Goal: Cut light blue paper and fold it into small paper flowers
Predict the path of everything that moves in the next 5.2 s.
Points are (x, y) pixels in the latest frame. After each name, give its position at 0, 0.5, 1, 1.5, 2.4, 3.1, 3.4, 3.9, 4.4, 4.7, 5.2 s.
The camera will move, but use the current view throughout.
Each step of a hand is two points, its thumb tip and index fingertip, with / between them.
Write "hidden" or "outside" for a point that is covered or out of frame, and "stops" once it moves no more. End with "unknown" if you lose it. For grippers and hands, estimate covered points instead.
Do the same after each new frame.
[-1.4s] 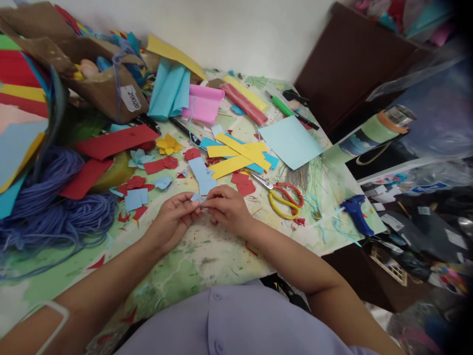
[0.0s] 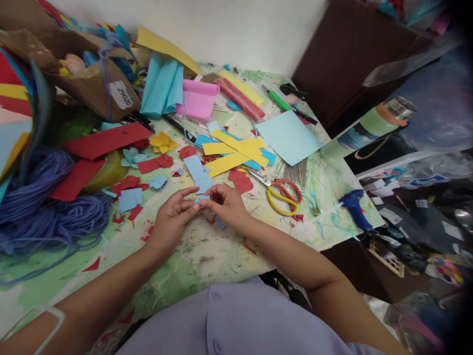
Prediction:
left hand: (202, 205)/(199, 188) (203, 208)/(200, 186) (206, 210)/(199, 189) (206, 211)/(199, 188) (200, 203)/(199, 208) (205, 208)/(205, 211) (204, 207)/(205, 214) (204, 207)/(203, 213) (205, 208)/(205, 216) (205, 208)/(205, 214) (198, 202)/(201, 207)
right hand: (198, 202)/(204, 197) (199, 201)/(207, 203) (199, 202)/(207, 204) (203, 201)/(206, 208) (200, 206)/(198, 205) (202, 201)/(203, 206) (202, 201)/(205, 196) (204, 202)/(207, 199) (206, 202)/(211, 200) (203, 201)/(202, 203) (205, 203)/(199, 207)

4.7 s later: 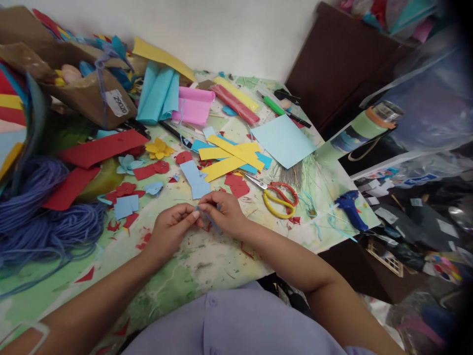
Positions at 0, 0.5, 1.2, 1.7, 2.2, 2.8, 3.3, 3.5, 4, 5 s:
small light blue paper piece: (197, 209) (196, 211) (198, 207) (199, 210) (201, 207) (201, 211) (196, 209) (195, 210) (200, 210) (174, 189)
left hand: (202, 213)/(202, 219) (195, 207)/(197, 212) (199, 208)/(199, 210) (197, 214)/(198, 213) (197, 213)/(197, 213) (199, 212)/(198, 214) (194, 210)/(193, 214) (197, 210)/(196, 218) (193, 211)/(198, 219) (178, 193)/(175, 195)
right hand: (200, 206)/(198, 208) (202, 208)/(196, 212) (200, 204)/(202, 209) (199, 206)/(202, 212) (192, 214)/(198, 202) (197, 206)/(202, 203) (197, 222)/(187, 209) (197, 213)/(192, 212) (201, 204)/(199, 210) (284, 200)/(283, 187)

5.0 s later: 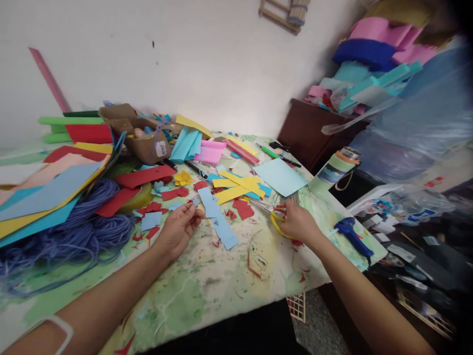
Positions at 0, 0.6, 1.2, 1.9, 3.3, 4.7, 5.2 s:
scissors with yellow and red handles: (276, 216) (225, 213) (223, 222) (222, 225) (223, 226) (225, 220) (223, 221)
small light blue paper piece: (196, 202) (194, 200) (202, 205) (201, 208) (199, 209) (214, 222) (219, 222)
left hand: (199, 206)/(196, 208) (197, 203)/(192, 202) (205, 208)/(200, 205) (205, 210)/(201, 207) (202, 215)/(200, 212) (215, 225)/(213, 222) (221, 227)/(218, 221)
right hand: (285, 221)/(283, 210) (219, 218)/(223, 203) (216, 230)/(221, 212) (215, 234)/(218, 215) (216, 233)/(223, 223) (218, 225)/(218, 206) (218, 231)/(216, 213)

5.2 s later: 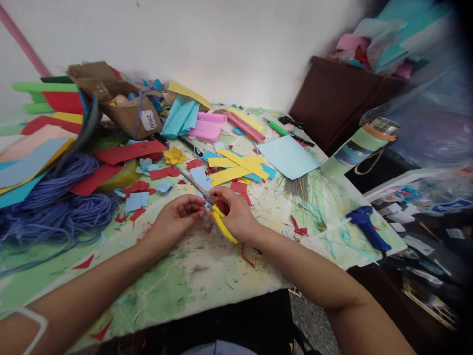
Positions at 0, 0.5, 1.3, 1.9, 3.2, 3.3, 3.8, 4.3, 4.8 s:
scissors with yellow and red handles: (213, 205) (218, 203) (215, 203) (216, 204) (266, 197) (270, 200) stops
small light blue paper piece: (208, 206) (197, 197) (190, 192) (190, 192) (173, 182) (174, 185) (170, 187) stops
light blue paper strip: (220, 225) (220, 225) (220, 225) (220, 225) (220, 225) (220, 225) (220, 225) (212, 216) (199, 203)
left hand: (210, 212)/(207, 205) (197, 201)/(193, 196) (191, 196)/(184, 191) (192, 196)/(184, 190) (174, 185)/(175, 185) (174, 188)/(175, 187) (150, 170)/(154, 172) (183, 186)/(193, 193) (195, 198)/(198, 198)
right hand: (207, 216)/(206, 195) (213, 210)/(215, 189) (210, 216)/(213, 194) (210, 216)/(213, 194) (270, 204)/(267, 186) (277, 206)/(273, 188) (211, 198)/(210, 193) (202, 191)/(200, 195) (192, 206)/(195, 208)

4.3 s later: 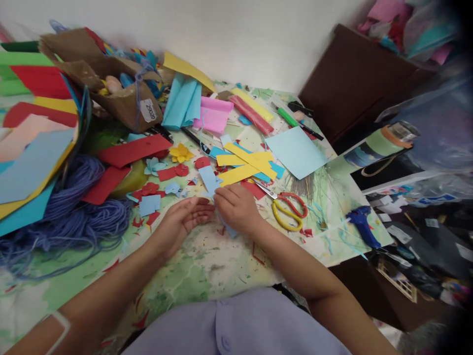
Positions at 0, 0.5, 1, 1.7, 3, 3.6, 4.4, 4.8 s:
light blue paper strip: (227, 223) (213, 210) (216, 214) (208, 209) (214, 211) (214, 211) (216, 213) (230, 219)
left hand: (199, 198)/(208, 202) (210, 208)/(213, 206) (213, 208)/(217, 213) (214, 209)/(216, 216) (212, 211)/(213, 216) (208, 209)/(208, 216) (211, 216)/(210, 221) (189, 192)/(185, 200)
right hand: (217, 200)/(213, 201) (208, 214)/(209, 214) (207, 216)/(218, 216) (210, 212)/(217, 214) (213, 209)/(214, 213) (214, 208)/(214, 214) (206, 218)/(213, 226) (224, 199)/(226, 207)

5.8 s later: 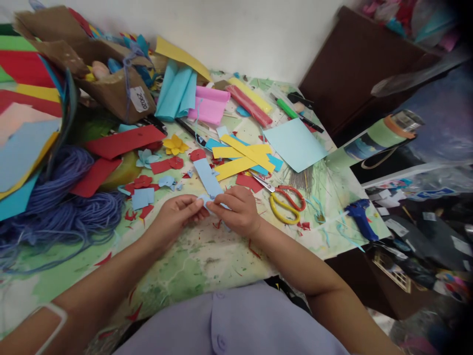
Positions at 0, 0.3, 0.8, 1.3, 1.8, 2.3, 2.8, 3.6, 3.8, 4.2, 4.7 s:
small light blue paper piece: (205, 201) (202, 201) (202, 199) (205, 204) (205, 206) (206, 205) (212, 212) (209, 205) (207, 200) (208, 200) (203, 198)
left hand: (205, 200)/(204, 208) (204, 201)/(201, 209) (206, 203)/(206, 206) (207, 207)/(209, 213) (213, 214)/(212, 213) (211, 212)/(208, 216) (213, 217)/(207, 228) (210, 206)/(209, 212) (207, 203)/(205, 211) stops
right hand: (213, 208)/(206, 210) (211, 210)/(206, 212) (203, 203)/(206, 207) (206, 202)/(209, 207) (205, 206)/(206, 203) (206, 203)/(210, 206) (221, 191)/(224, 204) (210, 200)/(215, 212) (207, 212)/(206, 193) (212, 202)/(212, 194) (208, 206)/(199, 204)

